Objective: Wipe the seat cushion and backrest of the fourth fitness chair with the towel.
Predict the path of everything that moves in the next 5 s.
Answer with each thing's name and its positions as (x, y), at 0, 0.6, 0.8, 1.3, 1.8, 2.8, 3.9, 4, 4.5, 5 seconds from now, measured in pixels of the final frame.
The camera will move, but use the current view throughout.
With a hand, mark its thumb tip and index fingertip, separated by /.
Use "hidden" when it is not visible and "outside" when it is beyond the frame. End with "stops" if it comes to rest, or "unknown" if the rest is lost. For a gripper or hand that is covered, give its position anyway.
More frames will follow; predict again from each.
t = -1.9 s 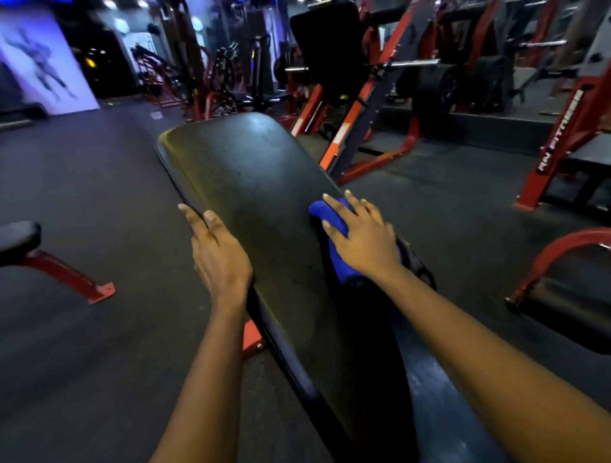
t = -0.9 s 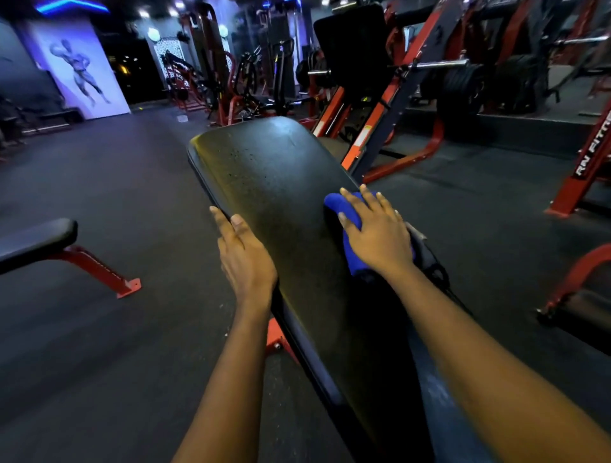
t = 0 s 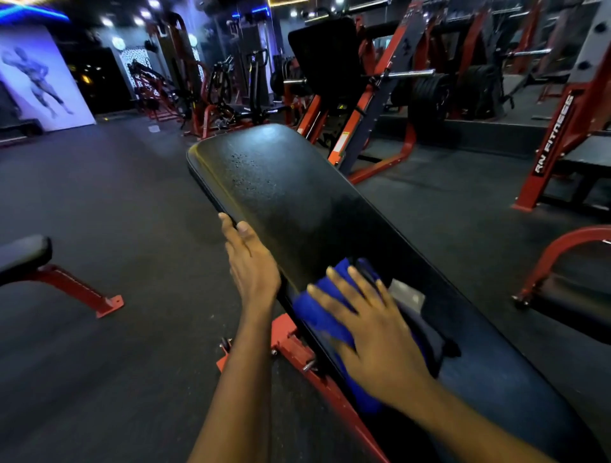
blue towel: (355, 327) (330, 312) (309, 247) (351, 233) (389, 259) (318, 211) (348, 224) (361, 243) (352, 308) (261, 209)
left hand: (241, 226)/(223, 212) (215, 228)/(229, 212) (216, 226)/(229, 210) (236, 229)/(224, 221) (235, 229)/(217, 211) (218, 191)/(197, 183) (219, 198)/(198, 191) (227, 207)/(204, 200) (217, 226)/(222, 212) (172, 196)/(195, 190)
right hand: (326, 331)/(312, 286) (299, 313)/(284, 269) (284, 233)/(283, 205) (334, 219)/(339, 196) (372, 238)/(380, 215) (295, 196)/(292, 172) (330, 213)/(330, 187) (341, 232)/(342, 204) (319, 295)/(315, 257) (231, 192)/(228, 166)

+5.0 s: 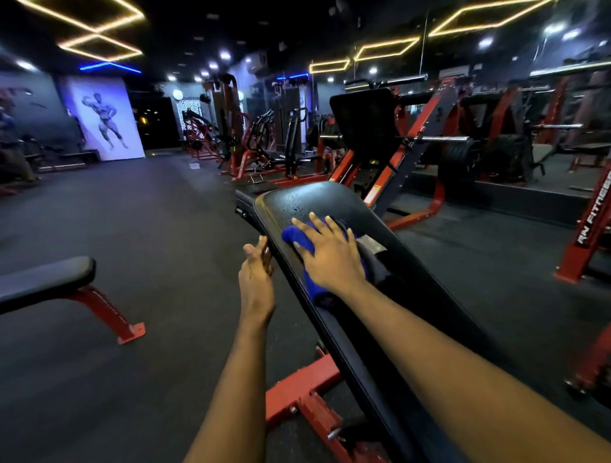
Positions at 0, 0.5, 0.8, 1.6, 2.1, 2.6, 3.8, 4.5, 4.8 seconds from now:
blue towel: (321, 263) (337, 246) (346, 235) (358, 232) (345, 208) (314, 208) (307, 198) (304, 246) (325, 209)
left hand: (246, 244)/(261, 238) (265, 236)/(261, 231) (273, 228)/(257, 224) (279, 226)/(258, 222) (258, 198)/(254, 197) (251, 201)/(249, 197) (238, 197)/(256, 194) (239, 190)/(259, 191) (254, 195)/(256, 194)
right hand: (296, 244)/(295, 219) (318, 234)/(323, 212) (333, 222)/(336, 202) (345, 217)/(347, 199) (332, 192)/(334, 176) (297, 196)/(291, 179) (290, 183)/(298, 176) (279, 238)/(275, 215) (313, 195)/(318, 181)

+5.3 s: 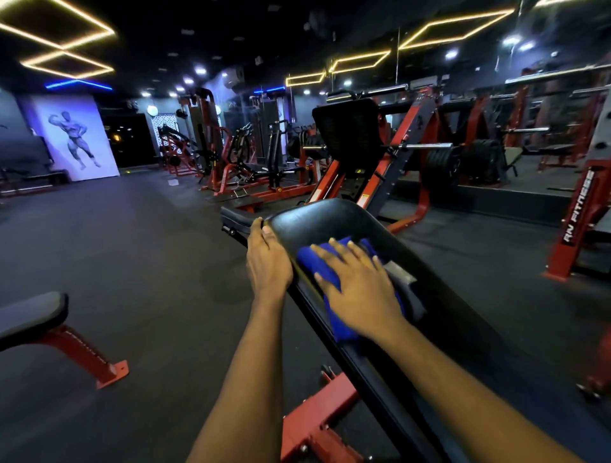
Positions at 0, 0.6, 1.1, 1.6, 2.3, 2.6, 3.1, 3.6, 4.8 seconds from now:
blue towel: (344, 286) (373, 251) (367, 220) (379, 228) (341, 204) (304, 213) (283, 254) (298, 284) (393, 399)
left hand: (264, 226)/(259, 217) (269, 211)/(261, 219) (270, 213)/(263, 222) (269, 213)/(267, 222) (265, 214)/(267, 223) (258, 215)/(262, 228) (191, 229)/(214, 239) (212, 213)/(242, 227) (296, 283)/(273, 256)
right hand: (320, 271)/(317, 243) (355, 234)/(359, 219) (354, 196)/(358, 198) (360, 201)/(367, 214) (323, 188)/(333, 191) (279, 195)/(284, 200) (240, 256)/(241, 247) (270, 298)/(261, 274) (364, 428)/(340, 373)

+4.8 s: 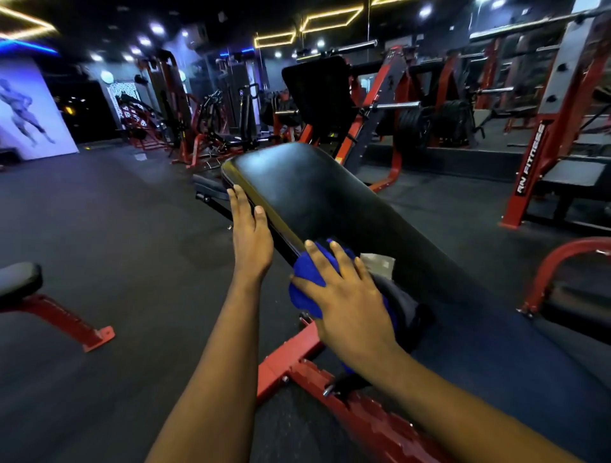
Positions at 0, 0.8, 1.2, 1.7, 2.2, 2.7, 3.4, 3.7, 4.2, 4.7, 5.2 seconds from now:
blue towel: (339, 291) (398, 373) (422, 404) outside outside outside outside outside (601, 396) (558, 360) (496, 307)
left hand: (256, 207)/(234, 186) (322, 289)/(297, 258) (339, 310)/(312, 275) (378, 336)/(345, 302) (482, 411)/(461, 362) (542, 460)/(535, 423) (537, 461)/(537, 422) outside/(534, 422) (528, 328)/(517, 346) (483, 290)/(466, 277) (374, 252)/(341, 231)
right hand: (317, 316)/(295, 275) (377, 379)/(350, 341) (403, 405)/(370, 364) outside/(448, 444) outside outside outside outside (592, 359)/(586, 357) (548, 320)/(543, 323) (490, 270)/(485, 275)

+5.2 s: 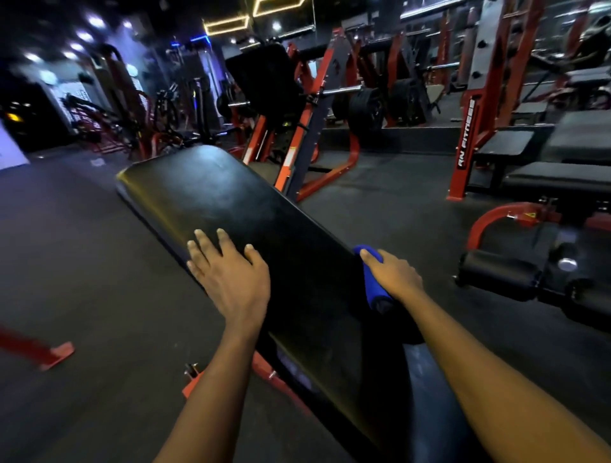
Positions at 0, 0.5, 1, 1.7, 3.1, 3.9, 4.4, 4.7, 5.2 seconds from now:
blue towel: (376, 283) (348, 263) (322, 242) (284, 214) (199, 158) (175, 164) (217, 159) (235, 180) (295, 261)
left hand: (246, 249)/(218, 232) (187, 219)/(146, 215) (182, 218)/(144, 215) (145, 173)/(108, 181) (112, 163)/(118, 173) (98, 167)/(110, 182) (105, 169)/(115, 180) (105, 169)/(116, 180) (169, 220)/(138, 221)
right hand: (366, 251)/(372, 255) (337, 226)/(347, 234) (313, 210)/(325, 217) (268, 188)/(280, 184) (168, 138)/(176, 141) (132, 155)/(150, 155) (196, 139)/(207, 140) (218, 162)/(229, 152) (269, 250)/(280, 234)

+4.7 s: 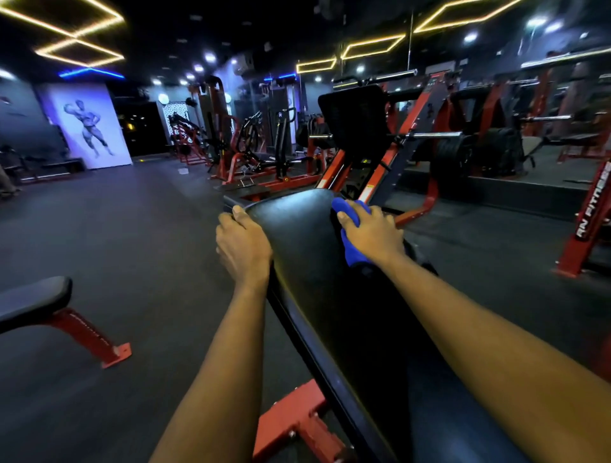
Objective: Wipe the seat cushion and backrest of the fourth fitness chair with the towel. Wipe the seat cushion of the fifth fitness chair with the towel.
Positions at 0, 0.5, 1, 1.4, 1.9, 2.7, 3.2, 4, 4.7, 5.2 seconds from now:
blue towel: (355, 234) (445, 372) (307, 335) (174, 331) (56, 115) (40, 68) (94, 30) outside outside outside
left hand: (231, 208)/(234, 218) (301, 290)/(260, 281) (241, 302)/(249, 270) (148, 283)/(136, 300) (57, 52)/(49, 45) outside outside outside outside outside
right hand: (343, 212)/(352, 201) (415, 351)/(421, 324) (308, 270)/(292, 267) (189, 260)/(185, 282) (97, 79)/(125, 55) (194, 60)/(189, 36) (146, 35)/(168, 34) outside (260, 23)/outside (100, 32)/(114, 24)

